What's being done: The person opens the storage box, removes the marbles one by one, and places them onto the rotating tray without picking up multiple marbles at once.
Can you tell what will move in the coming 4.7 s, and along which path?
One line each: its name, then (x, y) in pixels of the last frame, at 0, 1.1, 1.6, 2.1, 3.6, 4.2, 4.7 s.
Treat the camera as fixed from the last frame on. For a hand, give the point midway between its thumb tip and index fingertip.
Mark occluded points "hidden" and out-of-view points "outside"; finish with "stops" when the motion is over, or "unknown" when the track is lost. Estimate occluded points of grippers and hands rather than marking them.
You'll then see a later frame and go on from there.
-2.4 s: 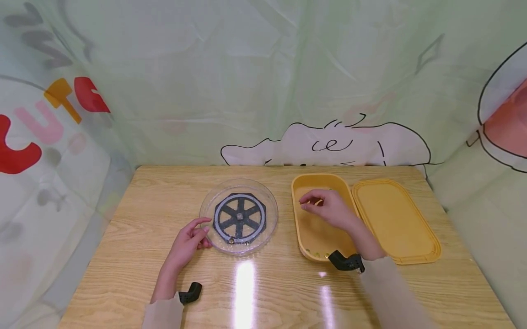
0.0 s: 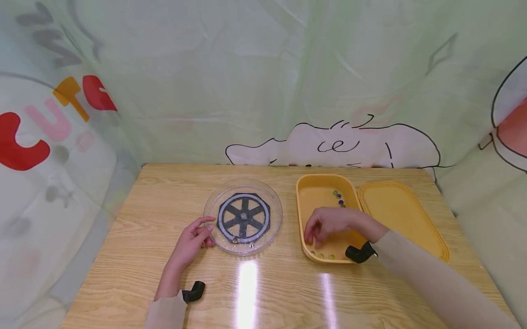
orange-tinted glass marble: (313, 252) (314, 251) hidden hidden (304, 221) (303, 218) (304, 214)
right hand: (324, 244) (332, 252) (326, 250) (323, 248) (315, 221) (315, 218) (316, 214)

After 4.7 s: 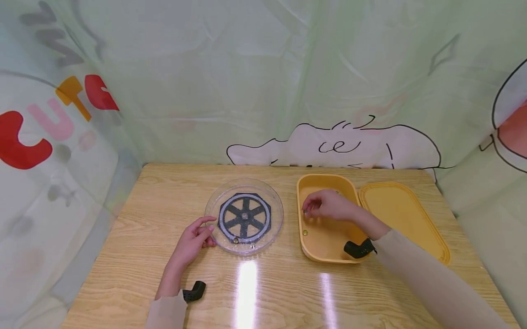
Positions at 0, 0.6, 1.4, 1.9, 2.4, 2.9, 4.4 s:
orange-tinted glass marble: (305, 214) (295, 207) (275, 209) (267, 211) (264, 217) (240, 237) (240, 237)
right hand: (317, 214) (306, 210) (286, 211) (278, 213) (274, 215) (281, 212) (311, 205)

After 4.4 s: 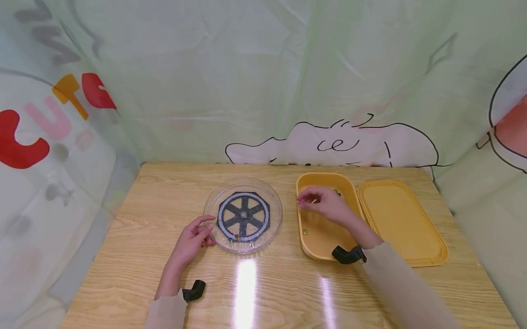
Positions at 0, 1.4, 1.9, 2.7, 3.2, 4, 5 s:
yellow glass marble: (305, 231) (305, 229) (305, 226) (306, 220) (308, 213) (289, 209) (274, 212)
right hand: (310, 203) (317, 228) (317, 226) (319, 220) (319, 214) (301, 211) (287, 214)

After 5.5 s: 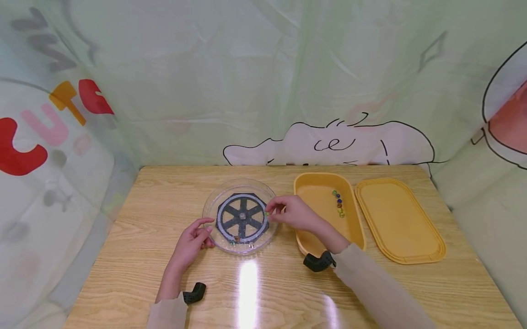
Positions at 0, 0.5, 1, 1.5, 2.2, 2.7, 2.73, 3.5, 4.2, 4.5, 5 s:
yellow glass marble: (268, 213) (265, 214) (264, 219) (253, 239) stops
right hand: (279, 216) (277, 216) (277, 217) (279, 214) (303, 204) (322, 196) (322, 196) (325, 196) (322, 198) (320, 209) (328, 232)

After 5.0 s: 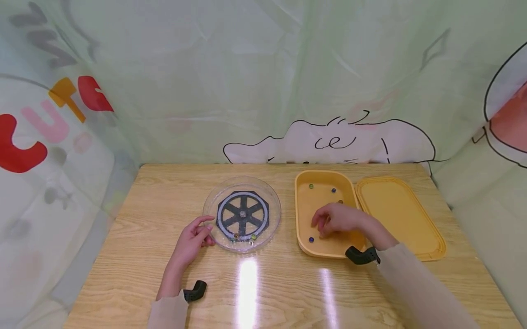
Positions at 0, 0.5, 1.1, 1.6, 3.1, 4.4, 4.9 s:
blue glass marble: (311, 239) (311, 239) (307, 238) hidden (288, 204) (264, 211) (262, 213)
right hand: (328, 230) (322, 244) (320, 241) (322, 233) (296, 207) (275, 214) (274, 215)

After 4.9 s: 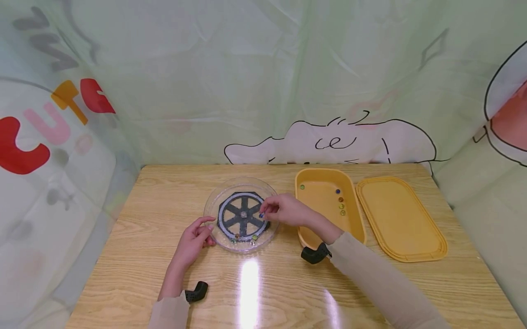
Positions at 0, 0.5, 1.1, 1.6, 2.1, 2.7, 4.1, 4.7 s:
blue glass marble: (262, 215) (240, 217) stops
right hand: (274, 216) (277, 213) (287, 204) (305, 193) (322, 179) (314, 183) (311, 193) (311, 191)

